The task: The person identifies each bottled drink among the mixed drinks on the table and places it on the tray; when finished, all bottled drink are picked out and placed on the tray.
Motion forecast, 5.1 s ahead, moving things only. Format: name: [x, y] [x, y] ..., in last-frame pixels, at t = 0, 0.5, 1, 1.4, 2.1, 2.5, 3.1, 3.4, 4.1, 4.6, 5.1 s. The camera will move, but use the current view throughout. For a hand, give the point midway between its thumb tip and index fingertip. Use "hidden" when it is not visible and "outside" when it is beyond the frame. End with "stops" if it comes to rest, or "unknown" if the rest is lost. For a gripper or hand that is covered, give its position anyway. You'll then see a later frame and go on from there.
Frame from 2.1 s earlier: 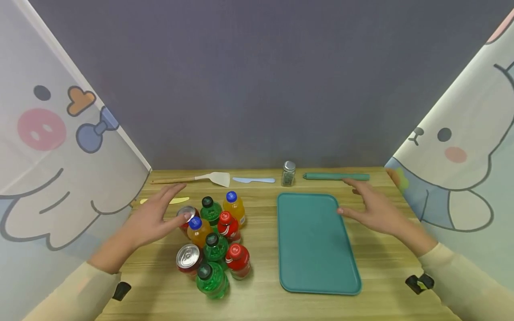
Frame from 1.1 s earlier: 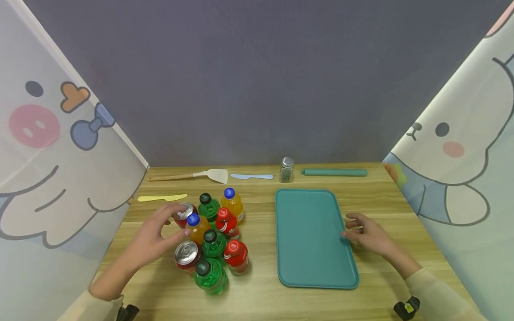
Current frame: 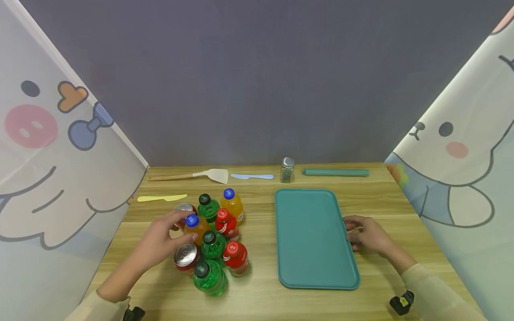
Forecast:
orange soda bottle with blue cap: [197, 229] [197, 229] [197, 229] [191, 222] [197, 196] [232, 188] [284, 183] [301, 183] [325, 186] [329, 189] [332, 192]
left hand: [191, 230] [191, 228] [190, 227] [180, 216] [184, 183] [226, 173] [288, 167] [308, 169] [333, 173] [338, 177] [343, 177]

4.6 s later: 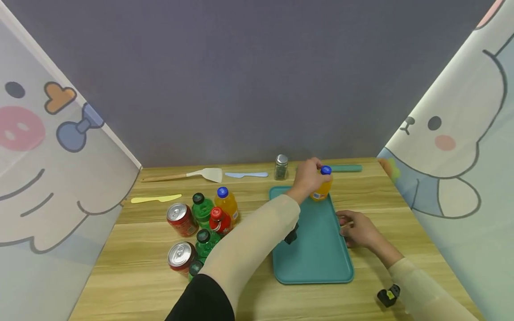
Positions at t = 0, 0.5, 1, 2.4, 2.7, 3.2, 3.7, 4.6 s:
left hand: [330, 173] [335, 173] [337, 171] [260, 185] [236, 201] [202, 233] [192, 261] [198, 277]

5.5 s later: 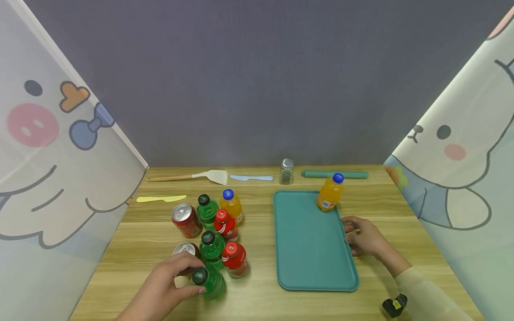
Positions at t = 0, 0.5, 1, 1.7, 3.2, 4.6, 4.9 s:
green soda bottle with black cap: [209, 282] [209, 285] [222, 289] [272, 262] [309, 182] [310, 194] [311, 194]
left hand: [204, 288] [202, 290] [216, 291] [275, 259] [318, 172] [320, 183] [321, 181]

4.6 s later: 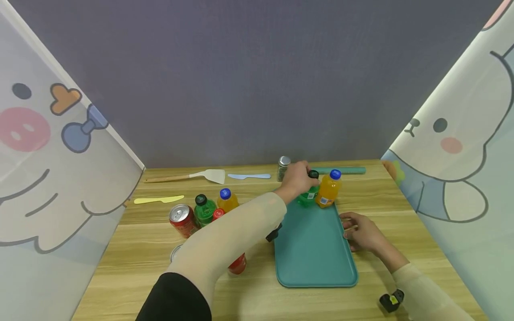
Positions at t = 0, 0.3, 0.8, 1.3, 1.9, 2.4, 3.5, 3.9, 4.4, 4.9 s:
red cola bottle with red cap: [238, 264] [238, 264] [238, 264] [238, 264] [238, 264] [238, 264] [238, 264] [237, 260] [244, 259] [248, 259]
left hand: [317, 180] [318, 178] [319, 180] [314, 191] [274, 196] [235, 221] [236, 260] [242, 259] [249, 257] [254, 258]

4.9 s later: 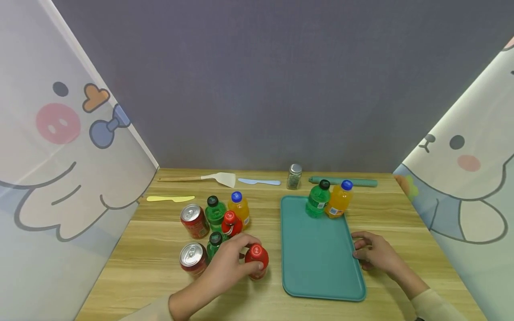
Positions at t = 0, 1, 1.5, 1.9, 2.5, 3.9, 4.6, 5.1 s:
red cola bottle with red cap: [257, 260] [273, 248] [294, 223] [300, 201] stops
left hand: [262, 261] [280, 246] [301, 213] [307, 189] [304, 185] [305, 188] [297, 194] [264, 211]

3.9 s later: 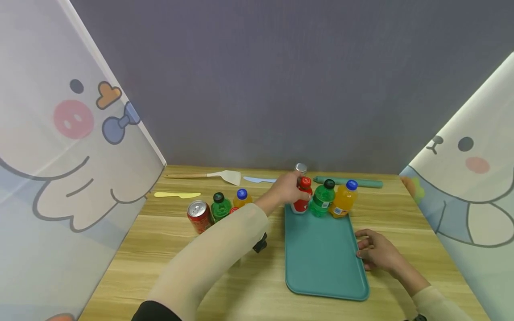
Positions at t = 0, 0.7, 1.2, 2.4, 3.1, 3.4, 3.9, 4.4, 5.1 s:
green soda bottle with black cap: [222, 236] [222, 236] [222, 236] [222, 236] [226, 247] [227, 246] [228, 246] [229, 245] [251, 246]
left hand: [309, 187] [301, 192] [269, 207] [222, 239] [221, 244] [221, 244] [220, 245] [221, 245] [245, 242]

